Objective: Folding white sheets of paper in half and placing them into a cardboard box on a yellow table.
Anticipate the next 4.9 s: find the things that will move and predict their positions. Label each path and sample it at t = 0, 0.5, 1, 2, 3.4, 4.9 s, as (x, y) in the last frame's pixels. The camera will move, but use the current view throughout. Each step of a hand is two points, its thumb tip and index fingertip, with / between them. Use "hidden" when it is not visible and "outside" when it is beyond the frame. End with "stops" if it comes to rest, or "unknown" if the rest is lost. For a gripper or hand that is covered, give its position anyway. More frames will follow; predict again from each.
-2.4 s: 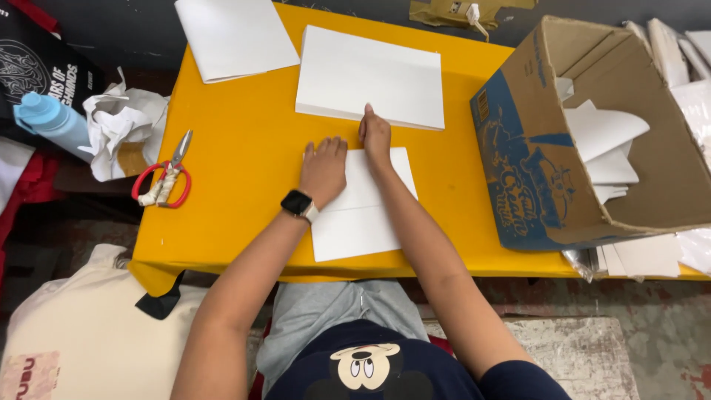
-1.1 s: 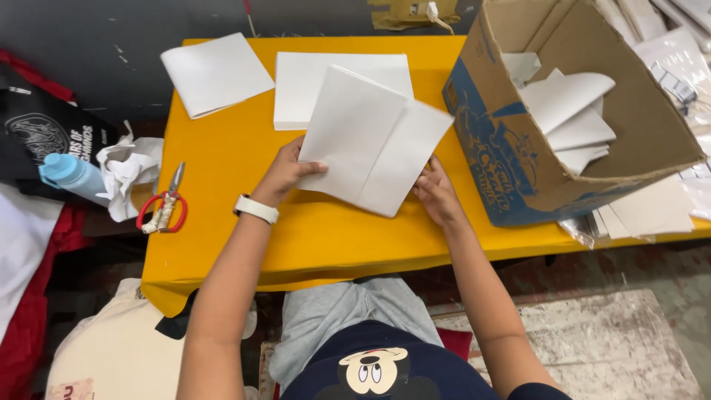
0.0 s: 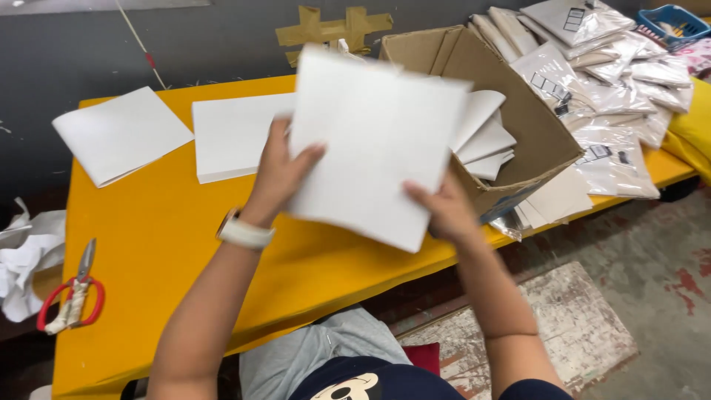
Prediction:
white paper sheets: (375, 147) (489, 15) (480, 126) stops
white paper sheets: hidden hidden hidden (272, 127) (281, 210) (304, 174)
left hand: (325, 145)/(301, 117) (475, 75)/(509, 18) (354, 96)/(348, 81) (244, 168)/(246, 152) (265, 270)/(267, 257) (215, 222)/(211, 206)
right hand: (400, 183)/(409, 166) (687, 330)/(679, 248) (495, 359)/(397, 394) (331, 212)/(352, 229) (349, 161)/(361, 161) (373, 166)/(383, 147)

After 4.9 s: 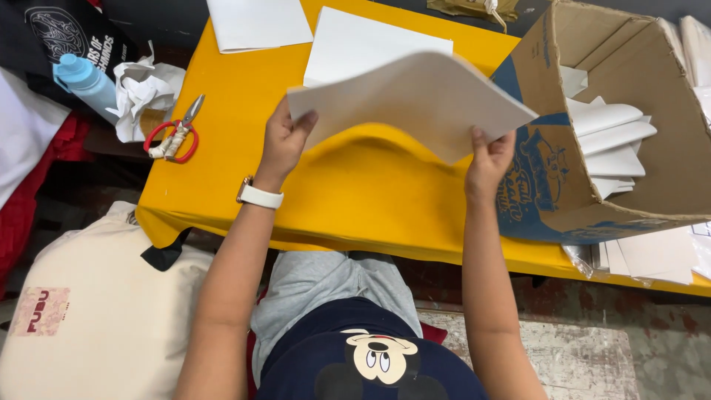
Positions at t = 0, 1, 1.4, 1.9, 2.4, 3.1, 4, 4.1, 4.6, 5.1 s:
white paper sheets: (409, 102) (366, 168) (372, 167) (372, 186) (373, 190) (369, 191) stops
left hand: (311, 111)/(314, 94) (337, 93)/(340, 86) (327, 117)/(328, 121) (341, 181)/(343, 185) (340, 195)/(346, 194) (333, 196)/(346, 195) (363, 168)/(360, 146) (364, 169)/(359, 148) (357, 173)/(350, 147) (326, 163)/(327, 151)
right hand: (476, 126)/(497, 109) (389, 87)/(376, 87) (406, 110)/(396, 108) (405, 167)/(399, 166) (402, 189)/(398, 169) (369, 186)/(355, 163) (370, 137)/(368, 139) (364, 109)/(351, 133) (389, 101)/(379, 125) (402, 90)/(386, 109)

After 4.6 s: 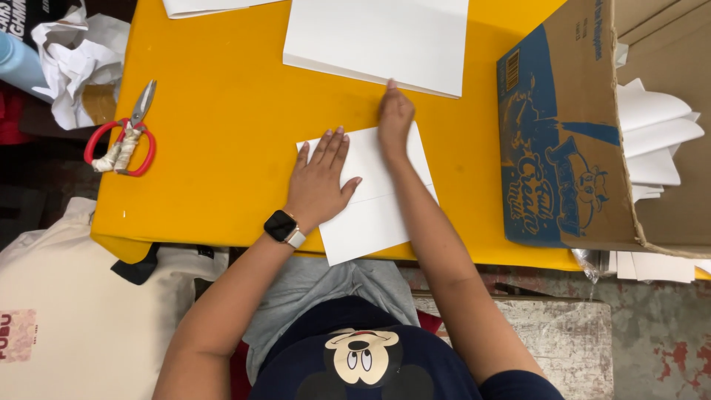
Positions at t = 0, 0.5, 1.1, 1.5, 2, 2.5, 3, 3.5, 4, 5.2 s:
white paper sheets: (367, 193) (368, 192) (371, 189) (377, 184) (423, 123) (455, 108) outside outside (656, 133) (656, 133)
left hand: (358, 176)/(348, 142) (320, 164)/(321, 146) (322, 167)/(319, 148) (360, 138)/(355, 115) (352, 124)/(351, 105) (378, 94)/(374, 75) outside outside (677, 38)/outside (253, 22)/(261, 13)
right hand: (395, 84)/(382, 113) (414, 78)/(394, 101) (382, 74)/(377, 103) (465, 120)/(452, 128) (485, 164)/(501, 108) (460, 161)/(477, 140) outside outside outside (357, 72)/(356, 57)

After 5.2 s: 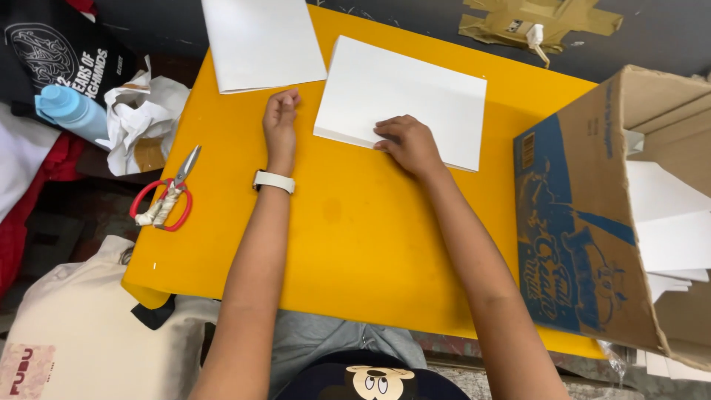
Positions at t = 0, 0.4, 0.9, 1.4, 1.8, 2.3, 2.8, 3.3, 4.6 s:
white paper sheets: (402, 102) (396, 101) (397, 101) (370, 198) (368, 197) (399, 205) (364, 227) (372, 223) (375, 243)
left hand: (287, 98)/(295, 91) (287, 96)/(298, 91) (289, 93)/(300, 94) (299, 171)/(289, 165) (279, 174)/(267, 172) (287, 202)/(286, 183) (295, 187)/(299, 171) (362, 151)/(368, 142) (333, 236)/(350, 229)
right hand: (375, 144)/(376, 131) (374, 142)/(375, 132) (377, 133)/(377, 132) (343, 256)/(346, 247) (456, 181)/(472, 177) (487, 210)/(513, 195) (451, 255)/(469, 228) (430, 163)/(422, 159) (453, 208)/(464, 186)

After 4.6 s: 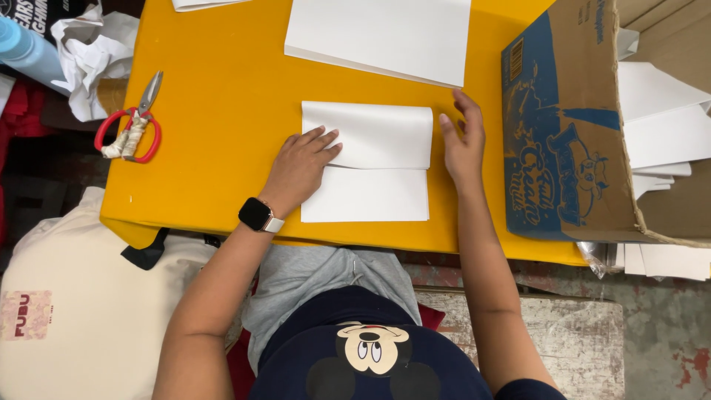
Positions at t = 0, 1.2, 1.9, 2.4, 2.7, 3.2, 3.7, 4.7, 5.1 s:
white paper sheets: (366, 162) (365, 159) (366, 160) (367, 162) (362, 162) (377, 153) (402, 88) (664, 106) (669, 116)
left hand: (322, 159)/(339, 151) (369, 136)/(369, 102) (323, 121)/(324, 103) (325, 124)/(324, 103) (327, 122)/(324, 104) (377, 111)/(383, 88) (346, 86)/(347, 62) (641, 168)/(641, 150) (348, 47)/(355, 25)
right hand: (444, 118)/(455, 93) (375, 148)/(365, 113) (404, 126)/(409, 101) (326, 123)/(329, 98) (391, 118)/(391, 97) (488, 99)/(482, 87) (456, 101)/(466, 84) (434, 176)/(437, 158) (432, 176)/(427, 171)

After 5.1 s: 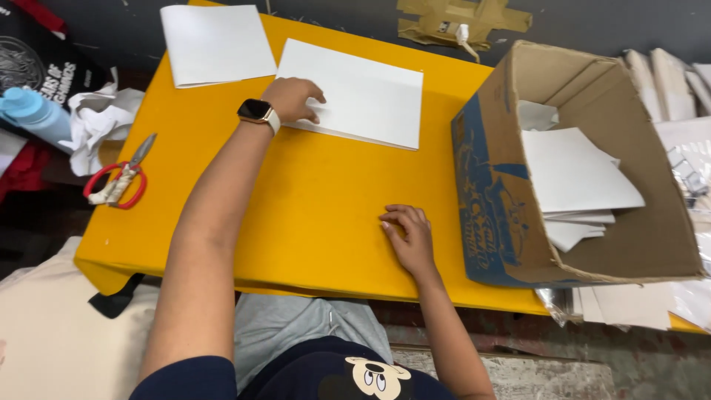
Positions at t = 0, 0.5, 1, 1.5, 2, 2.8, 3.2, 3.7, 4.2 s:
white paper sheets: (351, 93) (348, 92) (349, 93) (348, 92) (315, 157) (317, 187) (356, 157) (350, 160) (323, 205)
left hand: (317, 118)/(322, 102) (304, 119)/(309, 111) (306, 120)/(309, 113) (305, 119)/(309, 113) (290, 204)/(290, 201) (256, 194)/(228, 159) (269, 155)/(266, 149) (261, 140)/(258, 136) (327, 133)/(332, 138)
right hand: (384, 223)/(381, 219) (382, 216)/(378, 215) (382, 217)/(379, 214) (380, 216)/(377, 214) (425, 181)/(432, 179) (384, 165)/(394, 148) (441, 166)/(458, 158) (421, 188)/(437, 173) (378, 147)/(367, 131)

